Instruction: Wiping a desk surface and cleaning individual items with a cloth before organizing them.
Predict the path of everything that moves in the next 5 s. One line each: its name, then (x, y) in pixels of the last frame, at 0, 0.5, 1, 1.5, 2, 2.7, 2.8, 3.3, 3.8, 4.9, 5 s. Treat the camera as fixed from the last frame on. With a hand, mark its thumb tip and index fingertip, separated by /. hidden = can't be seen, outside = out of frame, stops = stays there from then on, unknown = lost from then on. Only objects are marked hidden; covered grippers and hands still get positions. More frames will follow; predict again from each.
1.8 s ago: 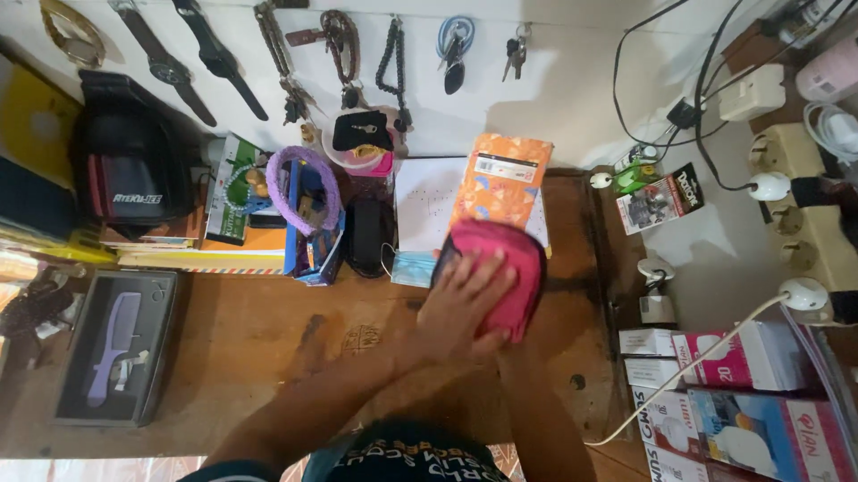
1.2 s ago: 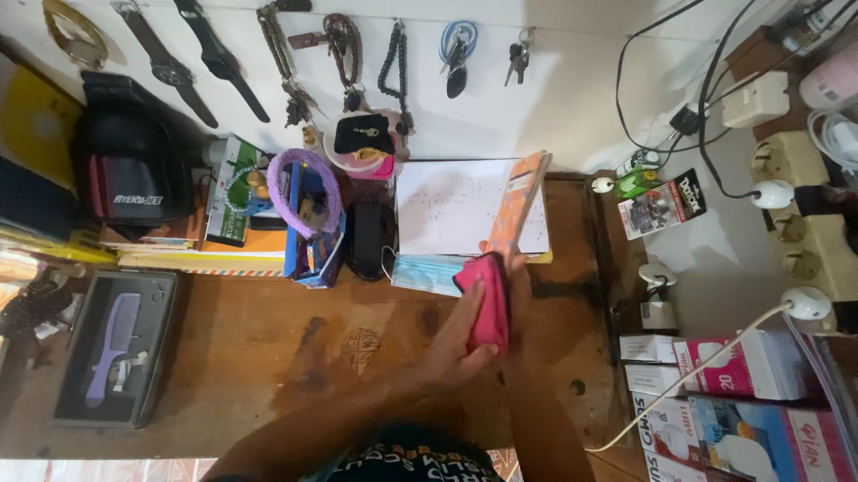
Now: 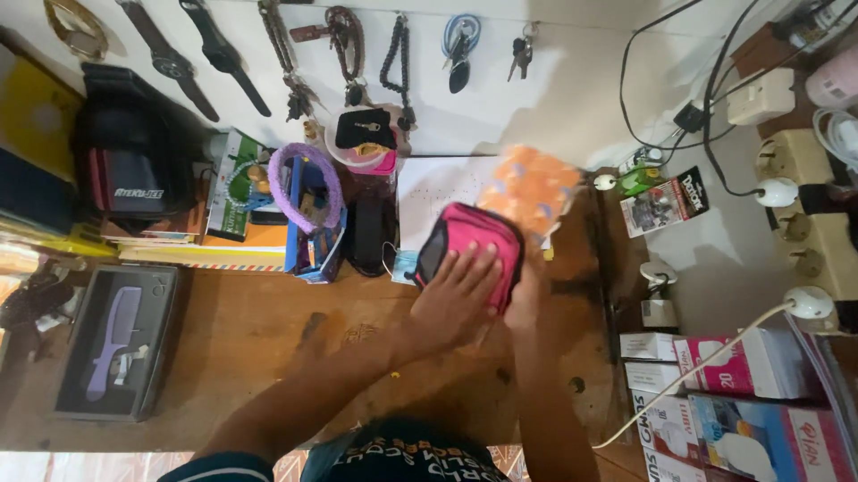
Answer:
pink and black cleaning cloth: (472, 254) (457, 212) (478, 215) (450, 223) (449, 202) (470, 218) (480, 267) (475, 252) (436, 289) (379, 279) (380, 280)
orange patterned notebook: (517, 214) (471, 273) (474, 296) (490, 259) (481, 256) (505, 213) (521, 213) (474, 292) (482, 257) (465, 166) (463, 163)
left hand: (491, 312)/(494, 262) (485, 265)/(484, 216) (477, 232)/(495, 175) (460, 246)/(444, 212) (451, 233)/(430, 190) (494, 267)/(488, 207) (502, 316)/(503, 256) (495, 289)/(462, 211) (445, 303)/(444, 272) (375, 276)/(367, 265) (378, 277)/(372, 266)
right hand: (529, 249)/(515, 234) (514, 255)/(490, 246) (492, 280)/(480, 264) (514, 253)/(506, 245) (501, 251)/(490, 233) (528, 249)/(495, 239) (543, 246)/(506, 231) (480, 261)/(474, 238) (518, 246)/(510, 243) (489, 177)/(485, 171) (489, 175)/(484, 169)

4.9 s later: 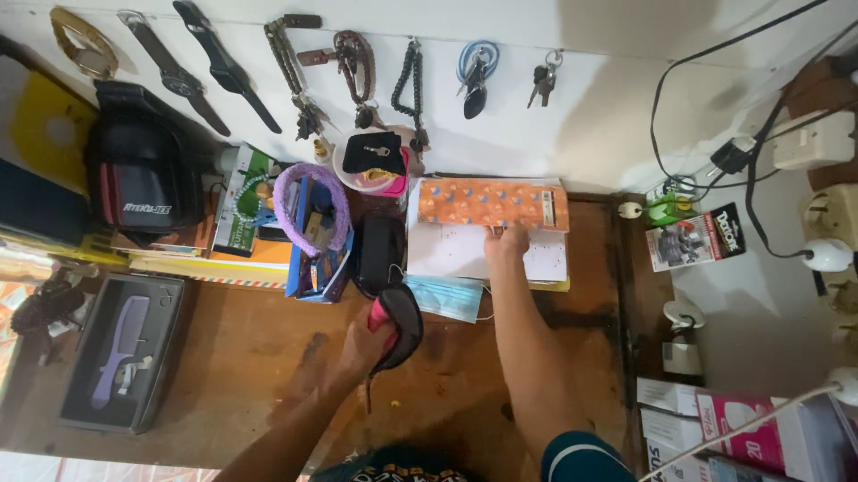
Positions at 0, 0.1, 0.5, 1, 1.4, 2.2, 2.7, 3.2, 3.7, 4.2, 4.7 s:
pink and black cleaning cloth: (395, 325) (396, 326) (400, 326) (389, 327) (373, 337) (400, 331) (459, 330) (546, 340) (596, 263) (592, 259) (511, 337)
blue face mask: (444, 297) (444, 297) (444, 297) (443, 312) (437, 314) (471, 203) (479, 209) stops
left hand: (391, 322)/(384, 309) (394, 324)/(389, 310) (398, 327)/(388, 310) (381, 325)/(378, 306) (362, 334)/(360, 313) (398, 340)/(388, 312) (430, 358)/(424, 322) (389, 378)/(364, 336) (394, 382)/(362, 336) (393, 385)/(360, 340) (387, 396)/(366, 339)
right hand: (517, 217)/(513, 210) (517, 216)/(513, 208) (499, 225)/(494, 237) (462, 313)/(484, 304) (470, 314)/(478, 311) (504, 204)/(520, 195) (449, 335)/(459, 313) (521, 352)/(536, 333) (589, 275)/(589, 254) (581, 281)/(580, 256) (465, 347)/(491, 327)

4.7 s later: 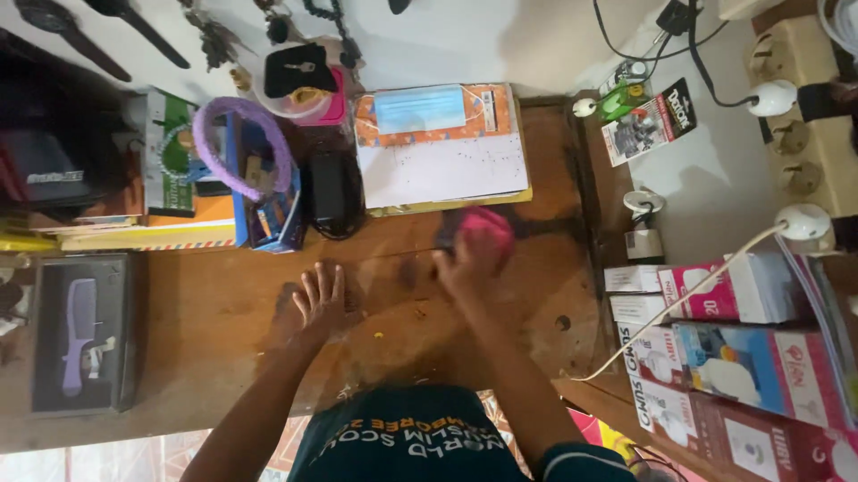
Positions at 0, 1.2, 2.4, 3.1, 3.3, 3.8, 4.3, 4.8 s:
pink and black cleaning cloth: (480, 237) (599, 327) (453, 252) (383, 269) (370, 267) (268, 299) (182, 273) (205, 287)
left hand: (368, 314)/(337, 265) (361, 314)/(337, 267) (356, 307)/(340, 271) (306, 309)/(293, 282) (296, 307)/(282, 281) (284, 314)/(266, 276) (213, 289)/(181, 260) (250, 297)/(210, 264)
right hand: (436, 254)/(459, 230) (570, 330)/(596, 328) (424, 288)/(435, 256) (362, 313)/(363, 276) (350, 301)/(356, 263) (294, 299)/(280, 285) (353, 273)/(373, 237) (342, 293)/(370, 232)

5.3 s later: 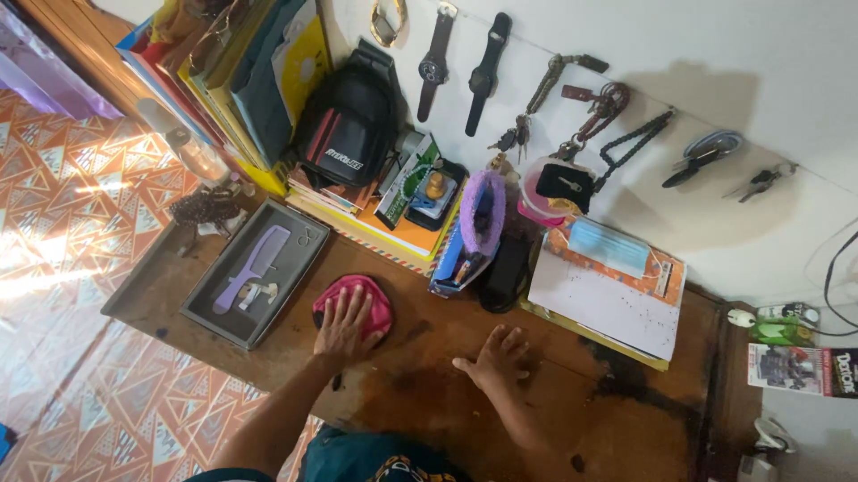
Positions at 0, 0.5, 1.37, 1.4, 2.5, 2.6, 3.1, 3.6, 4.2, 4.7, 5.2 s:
pink and black cleaning cloth: (353, 308) (361, 305) (345, 279) (348, 279) (384, 318) (379, 327) (430, 351) (472, 358) (378, 312) (363, 293) (350, 282)
left hand: (380, 330)/(366, 291) (381, 327)/(370, 288) (375, 296)/(356, 263) (378, 301)/(361, 267) (398, 352)/(399, 307) (392, 362)/(398, 312) (446, 391)/(450, 341) (483, 397)/(491, 359) (401, 325)/(394, 303) (360, 281)/(367, 277) (336, 270)/(350, 268)
right hand: (456, 362)/(504, 326) (459, 362)/(505, 322) (463, 362)/(511, 323) (463, 362)/(511, 323) (459, 374)/(508, 336) (455, 375)/(504, 336) (471, 370)/(504, 336) (535, 369)/(539, 364) (534, 357)/(539, 361) (510, 226)/(507, 230) (477, 88)/(495, 78)

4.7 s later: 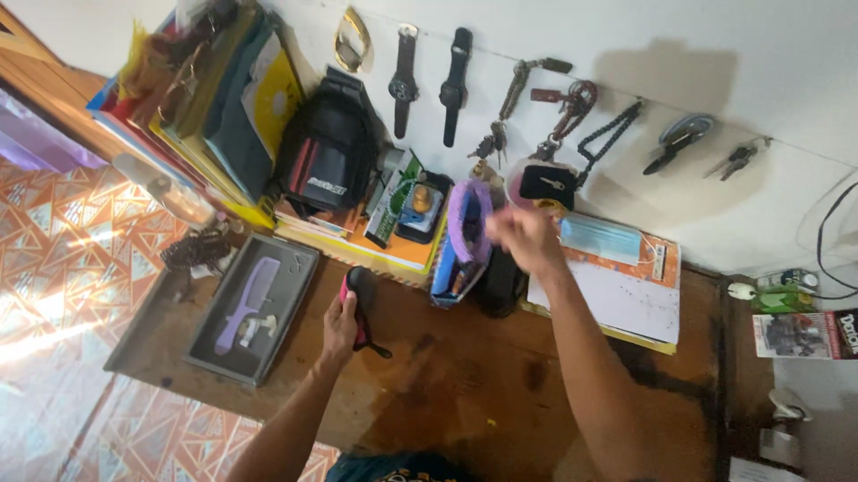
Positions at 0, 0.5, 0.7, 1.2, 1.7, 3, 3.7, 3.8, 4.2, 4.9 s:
pink and black cleaning cloth: (357, 305) (341, 296) (342, 294) (341, 274) (406, 286) (434, 311) (439, 298) (440, 299) (435, 294) (426, 293)
black smartwatch: (453, 94) (448, 84) (440, 89) (425, 163) (433, 250) (449, 280) (455, 291) (455, 291) (437, 293) (434, 297)
left hand: (352, 294)/(359, 288) (326, 286)/(340, 282) (323, 284)/(339, 279) (318, 264)/(336, 250) (393, 272)/(397, 246) (432, 295)/(436, 279) (436, 278)/(441, 278) (438, 279)/(440, 277) (416, 259)/(422, 264) (416, 269)/(416, 262)
right hand: (492, 222)/(490, 226) (441, 86)/(458, 74) (436, 85)/(452, 90) (431, 155)/(435, 154) (424, 261)/(424, 261) (452, 290)/(448, 277) (446, 298)/(434, 288) (444, 299)/(434, 290) (442, 300)/(432, 293) (436, 303)/(430, 295)

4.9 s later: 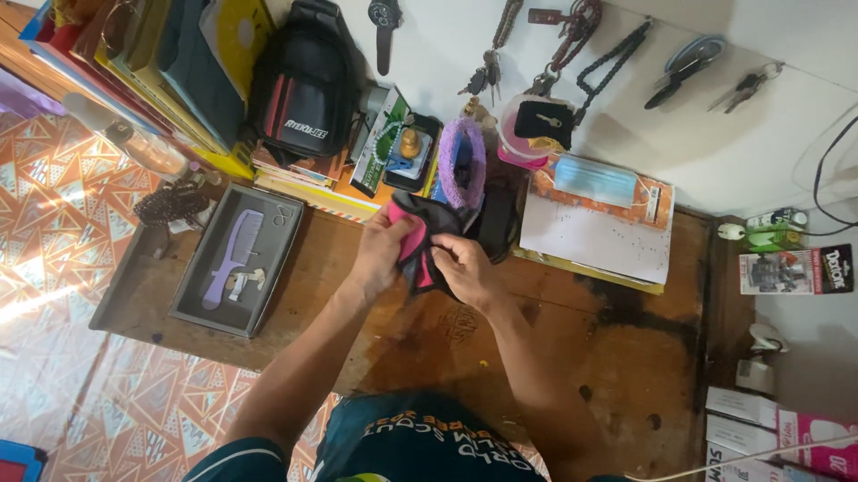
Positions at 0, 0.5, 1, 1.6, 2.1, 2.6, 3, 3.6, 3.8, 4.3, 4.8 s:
pink and black cleaning cloth: (424, 240) (427, 243) (415, 234) (431, 258) (426, 257) (430, 250) (430, 241) (423, 231) (438, 239) (415, 236) (434, 237)
black smartwatch: (432, 244) (434, 242) (443, 239) (434, 269) (434, 257) (430, 248) (431, 260) (425, 251) (431, 257) (444, 234) (451, 223)
left hand: (412, 215)/(412, 207) (417, 221)/(420, 213) (390, 213)/(407, 210) (418, 238)/(428, 230) (413, 232)/(419, 228) (414, 227)/(420, 218) (410, 219)/(416, 225) (399, 216)/(407, 216) (408, 225)/(418, 224) (394, 229)/(408, 213) (430, 236)/(426, 220)
right hand: (434, 250)/(428, 242) (436, 245)/(426, 239) (442, 239)/(431, 231) (438, 244)/(423, 247) (432, 249)/(426, 238) (430, 251)/(426, 236) (424, 261)/(424, 246) (425, 260)/(420, 238) (429, 258)/(426, 237) (449, 229)/(449, 216) (451, 232)/(450, 223)

